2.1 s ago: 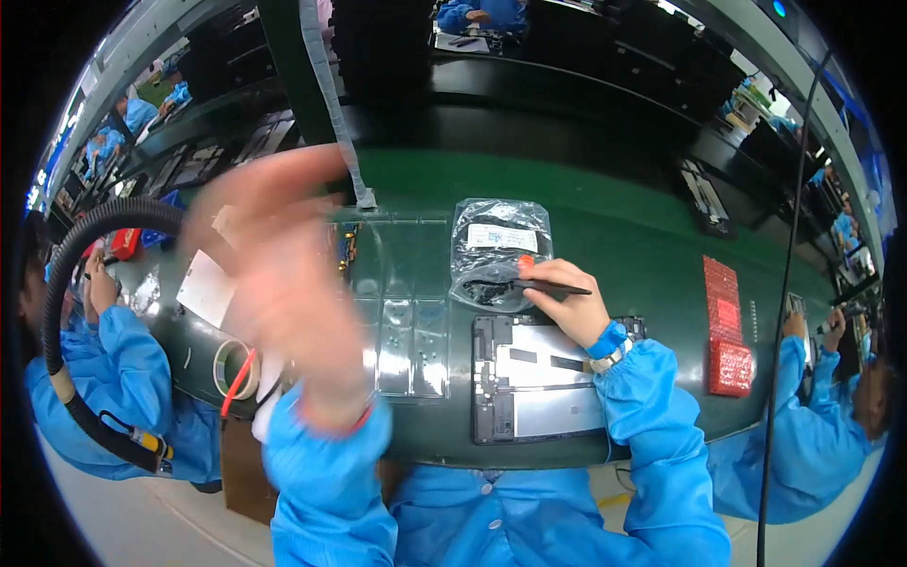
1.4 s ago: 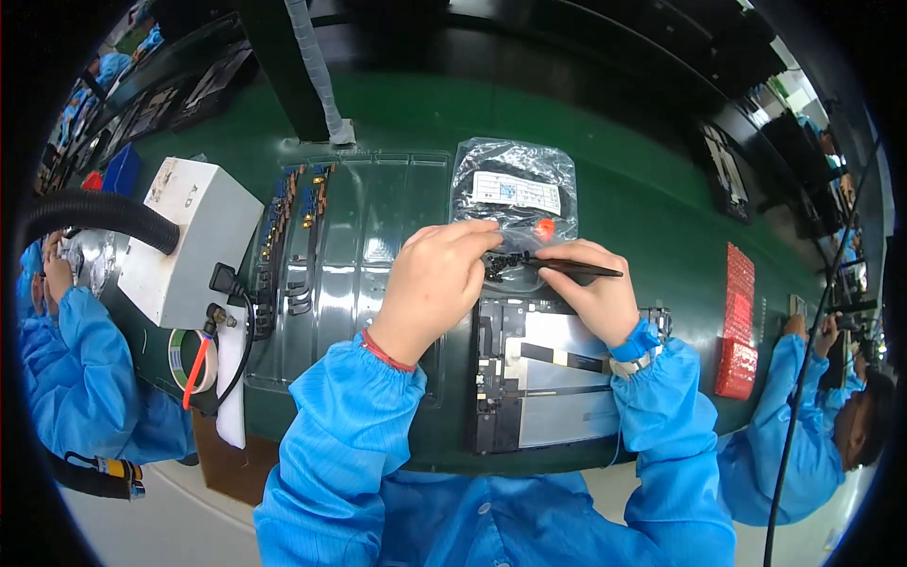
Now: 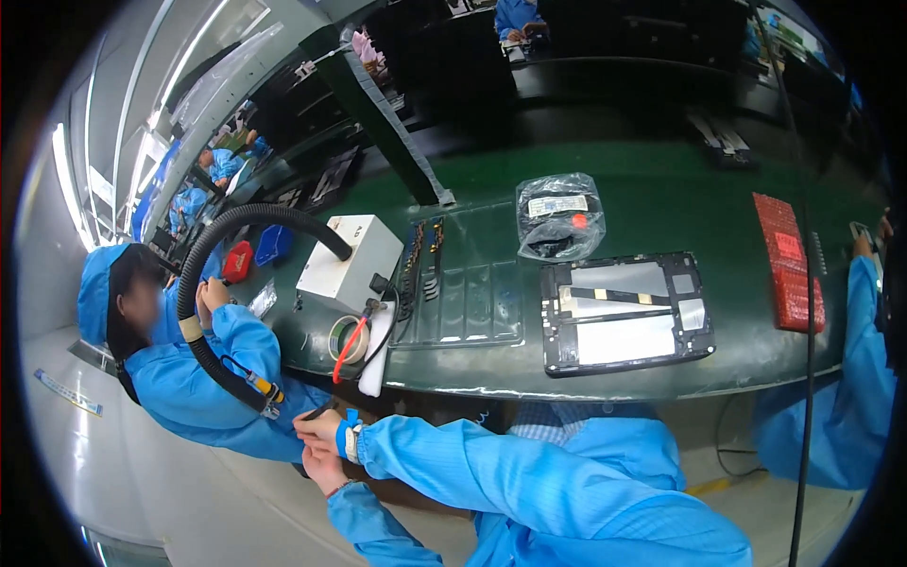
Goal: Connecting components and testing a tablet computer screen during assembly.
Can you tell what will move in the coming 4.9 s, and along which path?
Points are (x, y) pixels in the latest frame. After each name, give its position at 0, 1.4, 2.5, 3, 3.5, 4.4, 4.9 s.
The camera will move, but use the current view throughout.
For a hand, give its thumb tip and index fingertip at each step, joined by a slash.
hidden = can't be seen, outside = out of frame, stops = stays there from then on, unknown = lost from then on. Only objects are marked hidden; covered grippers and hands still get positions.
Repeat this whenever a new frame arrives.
black tweezers: (317, 411) (663, 255) (668, 259) (666, 259) (667, 260) (683, 242) (682, 240)
left hand: (304, 443)/(301, 427) (601, 267)/(610, 253) (602, 273)/(607, 226) unknown
right hand: (292, 418)/(292, 417) (639, 267)/(637, 257) (643, 269)/(637, 255) (643, 269)/(637, 255) (644, 269)/(637, 256) (666, 247)/(657, 248) (665, 241)/(657, 242)

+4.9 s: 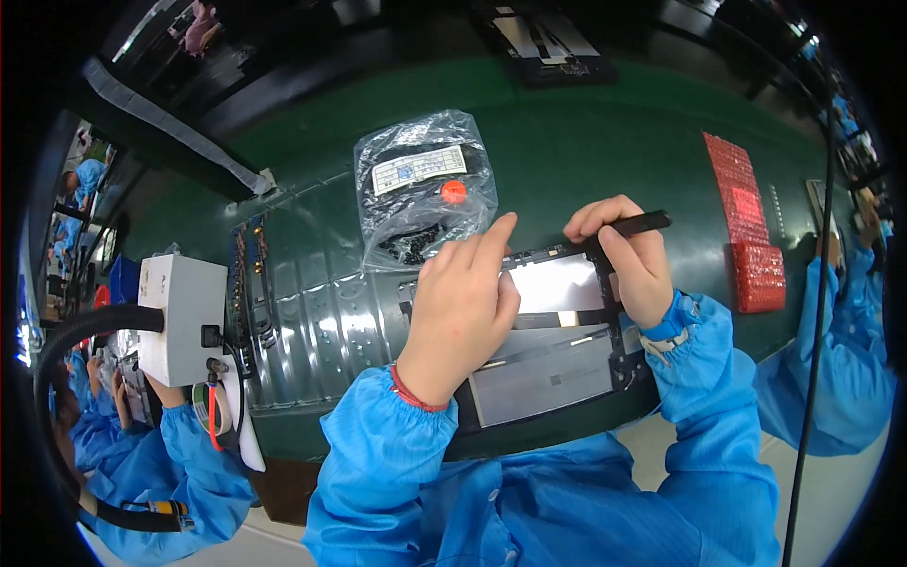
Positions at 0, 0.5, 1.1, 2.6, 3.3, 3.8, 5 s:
black tweezers: (626, 227) (658, 254) (702, 220) (566, 474) (554, 497) (524, 515) (501, 541)
thin black flex cable: hidden hidden hidden (513, 500) (490, 487) (470, 451) (450, 495)
thin adhesive backing strip: hidden hidden hidden hidden hidden (471, 444) (443, 470)
left hand: (496, 275)/(508, 217) (468, 378)/(465, 328) (248, 290)/(247, 280) (494, 518)/(511, 517) (484, 498)/(482, 500) (471, 478)/(467, 472) (437, 495)/(436, 494)
right hand: (599, 228)/(585, 229) (652, 237)/(639, 212) (680, 208)/(673, 229) (508, 490)/(496, 475) (498, 491)/(490, 474) (487, 486)/(477, 470) (468, 509)/(452, 495)

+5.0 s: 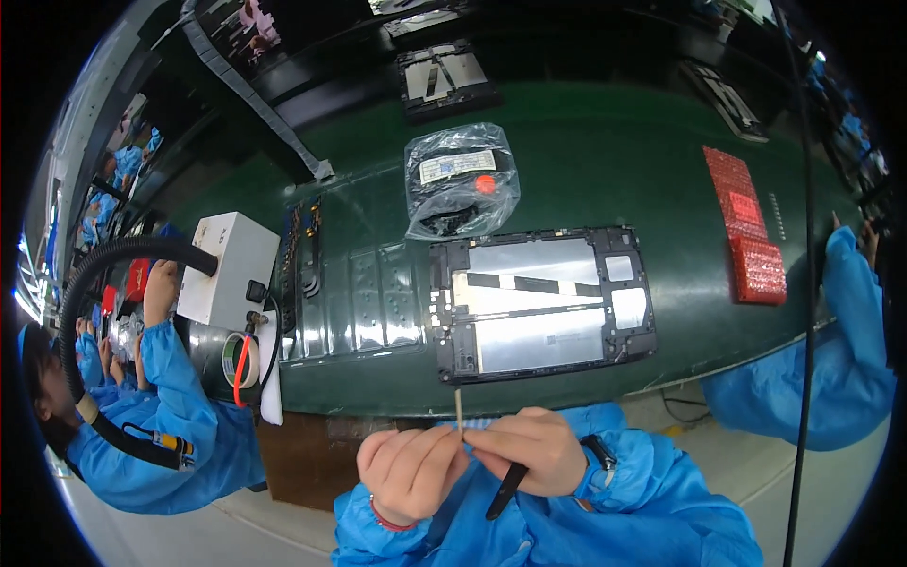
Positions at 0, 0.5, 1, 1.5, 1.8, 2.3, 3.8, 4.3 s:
black tweezers: (506, 490) (484, 494) (480, 501) (503, 497) (515, 503) (515, 523) (544, 507) (643, 286)
thin black flex cable: (462, 437) (435, 458) (425, 466) (437, 457) (445, 482) (441, 486) (474, 475) (505, 390)
thin adhesive backing strip: (459, 410) (275, 456) hidden hidden hidden hidden hidden hidden
left hand: (449, 438)/(450, 431) (273, 477)/(267, 473) (303, 485)/(288, 456) (427, 463)/(417, 454) (455, 476)/(434, 470) (435, 481)/(419, 477) (325, 298)/(330, 287) (493, 221)/(502, 214)
right hand: (478, 457)/(464, 432) (462, 465)/(441, 448) (449, 479)/(431, 465) (457, 488)/(445, 459) (460, 491)/(452, 474) (461, 497)/(450, 482) (484, 478)/(476, 466) (596, 263)/(588, 243)

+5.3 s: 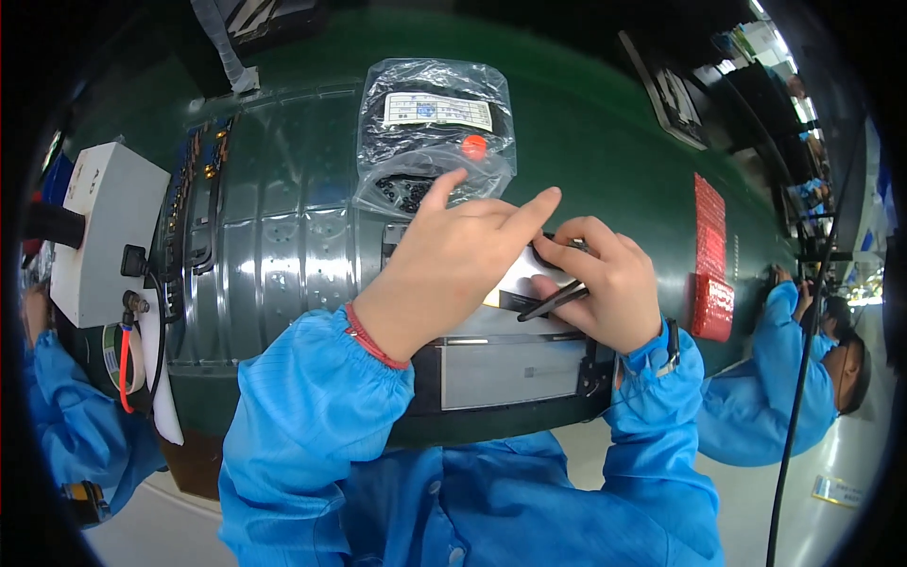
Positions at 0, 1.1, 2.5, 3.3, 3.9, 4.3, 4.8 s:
open tablet screen assembly: (510, 320) (510, 320) (510, 320) (510, 320) (505, 350) (532, 334) (596, 397)
black tweezers: (554, 301) (643, 293) (595, 323) (556, 302) (532, 282) (678, 324) hidden
thin black flex cable: (546, 240) (574, 261) (551, 252) (532, 260) hidden hidden hidden
left hand: (499, 244)/(547, 193) (496, 263)/(530, 251) (499, 278)/(524, 253) (513, 496)/(547, 445) (509, 444)/(512, 409) (576, 443)/(583, 428) (568, 478)/(646, 464)
right hand: (552, 271)/(544, 246) (624, 268)/(631, 248) (606, 290)/(601, 255) (569, 276)/(540, 244) (552, 286)/(527, 257) (652, 306)/(650, 256) (627, 399)/(637, 343)

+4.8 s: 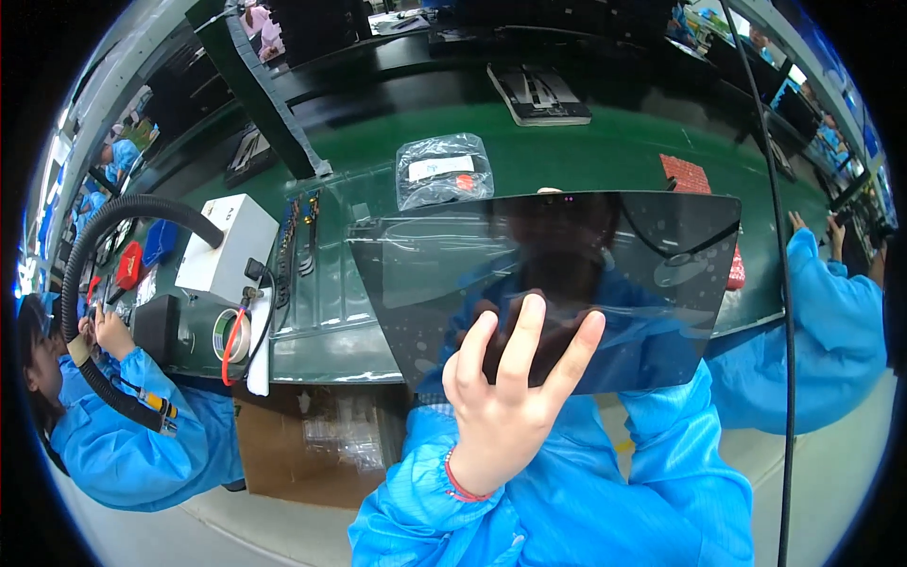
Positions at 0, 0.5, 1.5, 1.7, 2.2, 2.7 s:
open tablet screen assembly: (550, 291) (637, 262) (509, 301) (506, 300) (513, 297) (519, 290)
black tweezers: hidden hidden (522, 274) (526, 274) (538, 267) (644, 275)
left hand: (541, 353)/(591, 317) (563, 324)/(569, 255) (436, 381)/(408, 339) (436, 379)/(409, 337) (448, 366)/(421, 331) (444, 368)/(419, 321)
right hand: (576, 289)/(562, 243) (580, 275)/(558, 228) (538, 259)/(510, 233) (543, 264)/(509, 236) (550, 257)/(520, 229) (638, 279)/(633, 243)

